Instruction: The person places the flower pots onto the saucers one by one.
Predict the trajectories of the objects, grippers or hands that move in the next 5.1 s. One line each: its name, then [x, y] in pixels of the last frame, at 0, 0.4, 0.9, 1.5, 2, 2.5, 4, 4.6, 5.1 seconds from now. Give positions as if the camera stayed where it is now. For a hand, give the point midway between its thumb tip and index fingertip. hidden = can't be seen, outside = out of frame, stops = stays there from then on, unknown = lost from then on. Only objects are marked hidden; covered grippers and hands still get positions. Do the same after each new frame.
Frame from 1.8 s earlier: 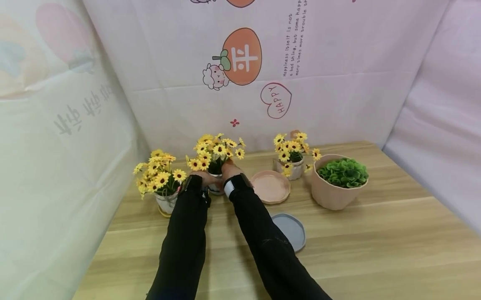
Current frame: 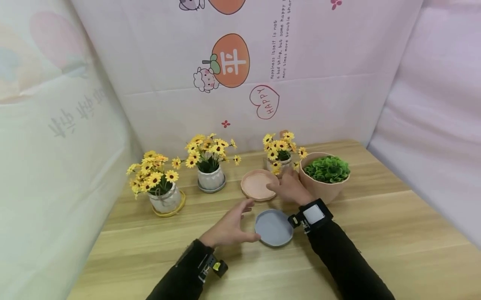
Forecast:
white pot of yellow flowers: [280, 158] [280, 159] [280, 158] [280, 160] [281, 161] [283, 164] [283, 170] [283, 177] [283, 177]
gray saucer: [274, 227] [275, 227] [275, 227] [274, 226] [273, 227] [273, 227] [263, 226] stops
left hand: [261, 217] [273, 226] [274, 226] [274, 225] [275, 225] [275, 225] [267, 223] stops
right hand: [279, 176] [289, 164] [281, 160] [280, 160] [280, 161] [281, 163] [284, 170] [283, 176] [281, 178]

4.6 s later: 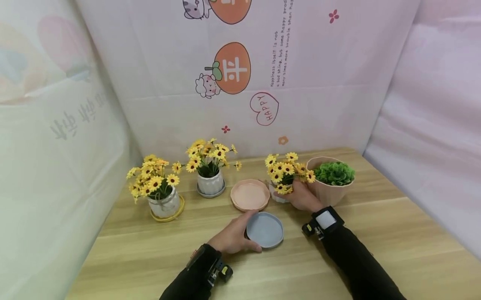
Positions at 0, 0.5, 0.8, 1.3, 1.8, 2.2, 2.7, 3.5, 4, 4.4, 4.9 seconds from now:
white pot of yellow flowers: [283, 182] [283, 182] [282, 184] [279, 187] [275, 189] [272, 191] [272, 190] [272, 190] [270, 188] [265, 197] [260, 206]
right hand: [283, 181] [281, 182] [279, 185] [278, 189] [274, 193] [271, 197] [272, 197] [269, 195] [268, 195] [263, 203] [259, 212]

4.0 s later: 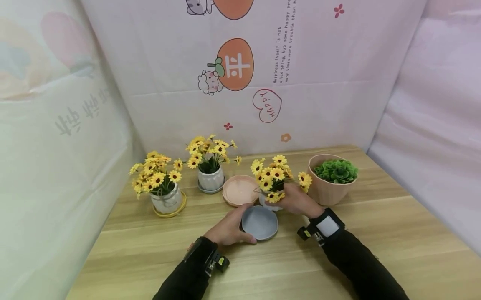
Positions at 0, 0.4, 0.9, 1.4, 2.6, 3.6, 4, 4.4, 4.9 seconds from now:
white pot of yellow flowers: [272, 186] [266, 194] [261, 204] [259, 209] [259, 214] [250, 215] [243, 215] [238, 214] [232, 214]
gray saucer: [260, 223] [260, 223] [259, 228] [259, 230] [261, 235] [253, 237] [247, 237] [242, 237] [236, 236]
left hand: [261, 220] [261, 218] [260, 218] [260, 220] [268, 219] [255, 224] [248, 224] [244, 226] [239, 225]
right hand: [270, 192] [265, 201] [260, 209] [259, 215] [261, 223] [254, 226] [250, 223] [246, 221] [243, 218]

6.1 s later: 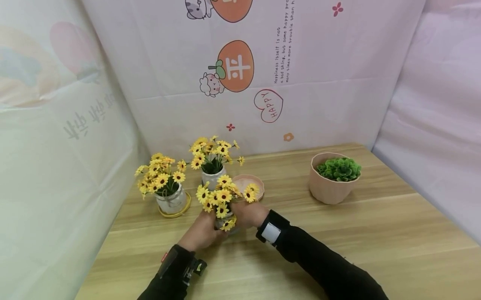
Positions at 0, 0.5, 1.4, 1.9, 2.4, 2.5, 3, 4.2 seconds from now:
white pot of yellow flowers: [223, 208] [219, 206] [213, 200] [209, 197] [207, 195] [207, 194] [205, 192] [203, 187]
gray saucer: [228, 230] [224, 228] [218, 222] [215, 219] [213, 216] [213, 215] [212, 213] [209, 208]
left hand: [230, 221] [227, 218] [218, 214] [215, 211] [212, 207] [212, 206] [209, 203] [207, 200]
right hand: [234, 215] [230, 214] [225, 213] [220, 210] [218, 208] [217, 207] [215, 203] [211, 202]

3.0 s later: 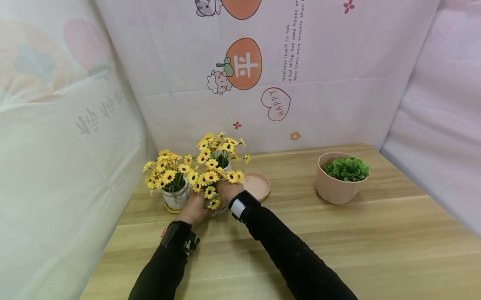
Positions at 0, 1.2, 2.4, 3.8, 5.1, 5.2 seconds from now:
gray saucer: [217, 210] [215, 206] [212, 201] stops
left hand: [215, 200] [213, 197] [210, 194] [218, 192] [252, 192] [252, 192]
right hand: [221, 201] [217, 200] [215, 194] [222, 198] [319, 168] [320, 169]

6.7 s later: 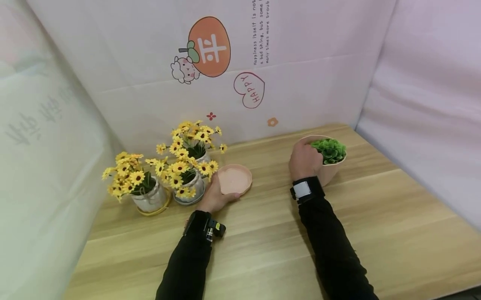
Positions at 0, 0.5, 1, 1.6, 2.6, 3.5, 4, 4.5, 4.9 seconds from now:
pink saucer: [234, 180] [234, 179] [234, 181] [237, 184] [237, 190] [237, 193] [238, 198] [242, 203] [244, 204]
left hand: [231, 181] [232, 181] [231, 182] [232, 185] [232, 190] [232, 193] [233, 197] [237, 201] [239, 203]

